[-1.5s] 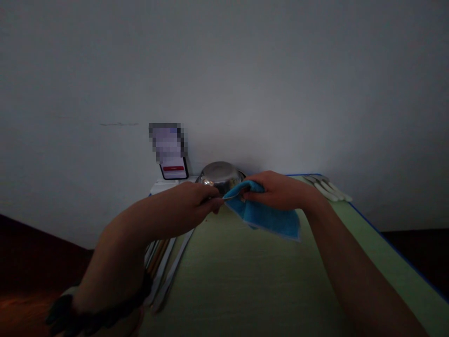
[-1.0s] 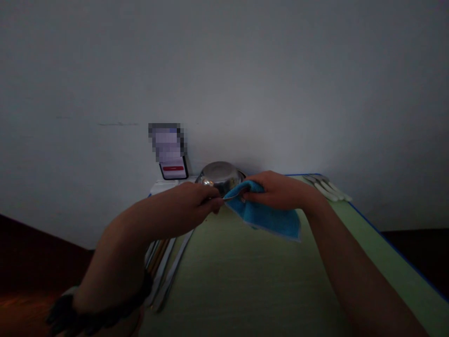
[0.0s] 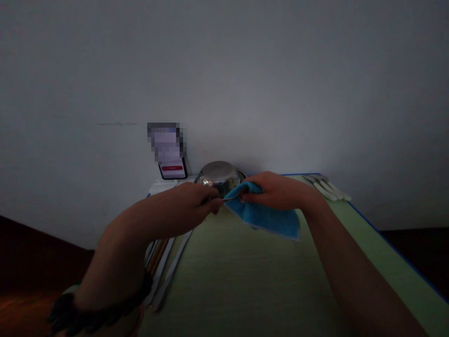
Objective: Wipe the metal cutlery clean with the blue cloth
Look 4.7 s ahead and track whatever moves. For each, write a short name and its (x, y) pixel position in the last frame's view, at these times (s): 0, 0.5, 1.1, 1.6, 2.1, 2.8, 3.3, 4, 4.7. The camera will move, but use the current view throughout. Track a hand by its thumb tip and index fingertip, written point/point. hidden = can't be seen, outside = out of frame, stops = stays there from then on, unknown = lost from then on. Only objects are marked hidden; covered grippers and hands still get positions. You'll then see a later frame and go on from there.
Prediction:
blue cloth: (267, 214) (267, 214) (267, 215) (269, 217) (260, 214) (256, 206) (267, 213) (273, 218) (267, 217)
metal spoon: (227, 199) (227, 199) (227, 200) (228, 200) (227, 197) (226, 187) (234, 192) (237, 195) (236, 202)
left hand: (222, 203)/(217, 214) (222, 203)/(218, 213) (222, 203)/(218, 213) (223, 203)/(217, 215) (224, 201)/(219, 212) (227, 196)/(222, 208) (206, 187)/(208, 191) (205, 195)/(209, 184) (221, 211)/(219, 199)
right hand: (244, 200)/(240, 199) (244, 200)/(241, 200) (244, 201)/(241, 201) (244, 201)/(239, 200) (249, 207)/(239, 194) (245, 184)/(248, 189) (259, 202)/(251, 198) (255, 202)/(247, 198) (250, 210)/(238, 202)

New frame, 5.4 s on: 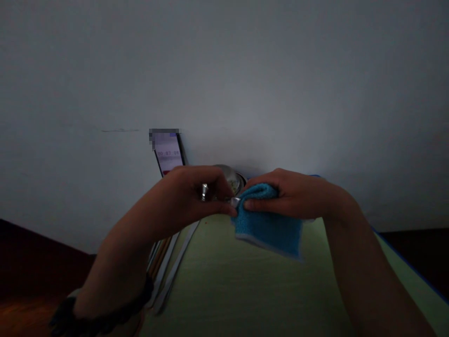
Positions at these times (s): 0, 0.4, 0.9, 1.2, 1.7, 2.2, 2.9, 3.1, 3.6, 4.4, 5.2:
blue cloth: (267, 224) (265, 224) (265, 219) (271, 217) (267, 216) (275, 218) (269, 221) (269, 220) (268, 224) (259, 200) (261, 209)
metal spoon: (237, 201) (234, 202) (233, 203) (233, 205) (223, 199) (232, 196) (233, 200) (233, 199) (231, 200) (227, 188) (226, 190)
left hand: (234, 211)/(226, 203) (236, 208)/(228, 212) (214, 199)/(208, 209) (204, 201)/(199, 208) (184, 191)/(181, 199) (204, 194)/(200, 203) (225, 205)/(218, 208) (226, 203)/(217, 207) (221, 206)/(216, 208) (226, 194)/(222, 206) (224, 193)/(223, 203)
right hand: (248, 210)/(237, 205) (246, 211)/(237, 207) (246, 209)/(241, 204) (253, 205)/(249, 202) (258, 205)/(259, 205) (259, 204)/(255, 201) (253, 203)/(250, 202) (251, 201)/(251, 201) (250, 206)/(248, 204) (248, 183)/(249, 180) (254, 197)/(245, 195)

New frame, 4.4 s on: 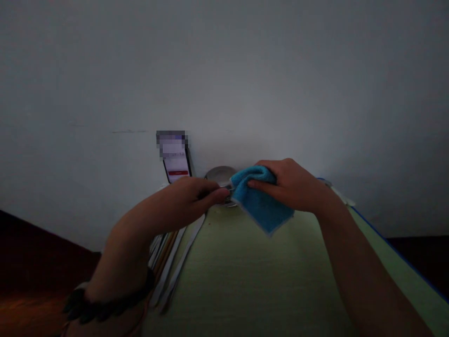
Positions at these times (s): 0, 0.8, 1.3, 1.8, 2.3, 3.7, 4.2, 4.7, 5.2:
blue cloth: (261, 200) (262, 209) (260, 207) (272, 222) (261, 223) (277, 222) (256, 204) (263, 211) (268, 217)
metal spoon: (230, 188) (229, 190) (230, 192) (234, 196) (234, 195) (233, 192) (228, 180) (230, 190) (232, 185)
left hand: (229, 194)/(225, 205) (227, 192)/(226, 203) (226, 197)/(226, 200) (231, 200)/(227, 198) (234, 200)/(234, 201) (229, 196)/(218, 208) (228, 186)/(219, 211) (233, 197)/(228, 214) (238, 201)/(226, 219)
right hand: (250, 184)/(251, 181) (255, 197)/(247, 195) (268, 186)/(241, 173) (261, 209)/(249, 201) (243, 200)/(248, 204) (263, 208)/(241, 180) (246, 184)/(236, 179) (242, 191)/(250, 191) (246, 192)/(245, 192)

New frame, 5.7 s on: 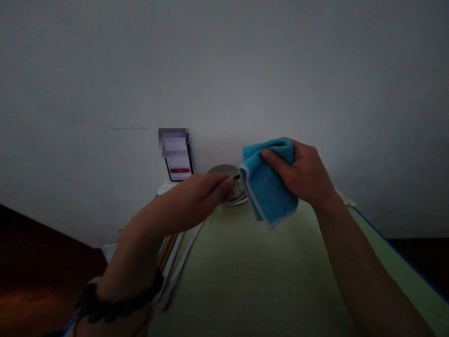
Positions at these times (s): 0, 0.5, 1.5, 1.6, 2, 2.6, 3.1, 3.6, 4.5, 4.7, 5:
blue cloth: (267, 182) (264, 168) (260, 229) (263, 229) (261, 224) (262, 229) (260, 220) (263, 230) (262, 228) (261, 222) (260, 218)
metal spoon: (236, 178) (240, 204) (246, 241) (246, 242) (246, 239) (247, 236) (245, 231) (245, 236) (246, 238) (244, 231) (245, 228)
left hand: (236, 183)/(230, 201) (251, 186)/(252, 201) (253, 241)/(256, 254) (256, 242)/(257, 256) (248, 229)/(247, 228) (254, 241)/(258, 247) (255, 240)/(255, 252) (255, 241)/(255, 252) (258, 239)/(257, 251) (251, 234)/(250, 248) (249, 232)/(250, 244)
right hand: (266, 151)/(268, 159) (275, 145)/(266, 155) (257, 210)/(256, 211) (258, 211)/(256, 208) (261, 202)/(258, 203) (259, 210)/(258, 205) (265, 200)/(262, 211) (259, 213)/(258, 208) (256, 212)/(255, 208) (260, 205)/(258, 202) (268, 196)/(266, 197)

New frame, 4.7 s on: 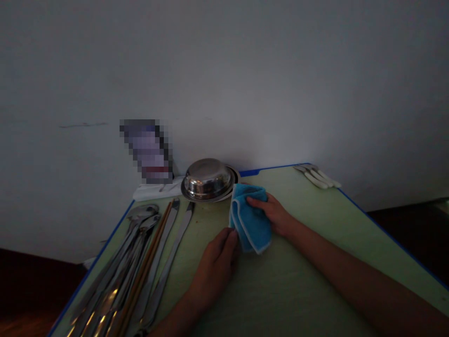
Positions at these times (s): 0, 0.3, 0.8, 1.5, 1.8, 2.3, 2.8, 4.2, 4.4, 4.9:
blue cloth: (250, 217) (249, 213) (249, 216) (241, 217) (242, 214) (245, 213) (250, 215) (247, 208) (246, 208) (237, 216)
metal spoon: (232, 229) (232, 226) (238, 217) (235, 221) (233, 233) (233, 235) (237, 241) (240, 234) (238, 235) (242, 219)
left hand: (239, 232)/(239, 247) (237, 231)/(239, 242) (237, 233)/(242, 238) unknown
right hand: (247, 200)/(245, 197) (255, 190)/(254, 190) (261, 187)/(244, 197) (253, 203)/(256, 196) (252, 196)/(255, 196) (250, 194)/(246, 190) (250, 196)/(250, 193) (249, 202)/(246, 191) (247, 204)/(244, 195) (255, 199)/(248, 195)

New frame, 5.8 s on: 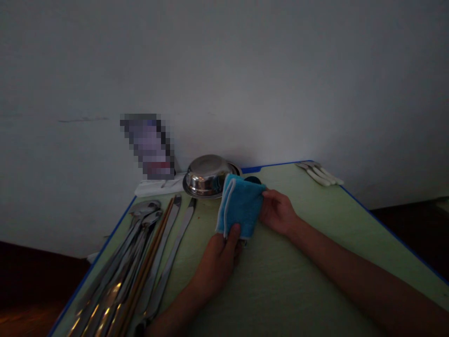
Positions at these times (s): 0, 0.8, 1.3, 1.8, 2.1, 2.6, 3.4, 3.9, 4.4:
blue cloth: (240, 206) (245, 212) (251, 209) (245, 210) (243, 207) (259, 192) (257, 192) (254, 196) (257, 192)
metal spoon: (241, 209) (245, 214) (248, 213) (245, 213) (241, 211) (248, 222) (251, 226) (244, 225) (248, 225)
left hand: (242, 226)/(234, 250) (244, 228)/(236, 252) (248, 229)/(231, 211) (243, 228)/(238, 236) (243, 228)/(238, 240) (248, 233)/(251, 248) (253, 248)/(250, 265) (245, 236)/(244, 258) (248, 242)/(247, 261)
right hand: (260, 193)/(251, 185) (253, 193)/(247, 194) (257, 193)/(255, 187) (256, 191)/(248, 190) (248, 197)/(240, 195) (260, 185)/(259, 182) (262, 181)/(256, 182) (254, 191)/(253, 185) (263, 180)/(258, 182)

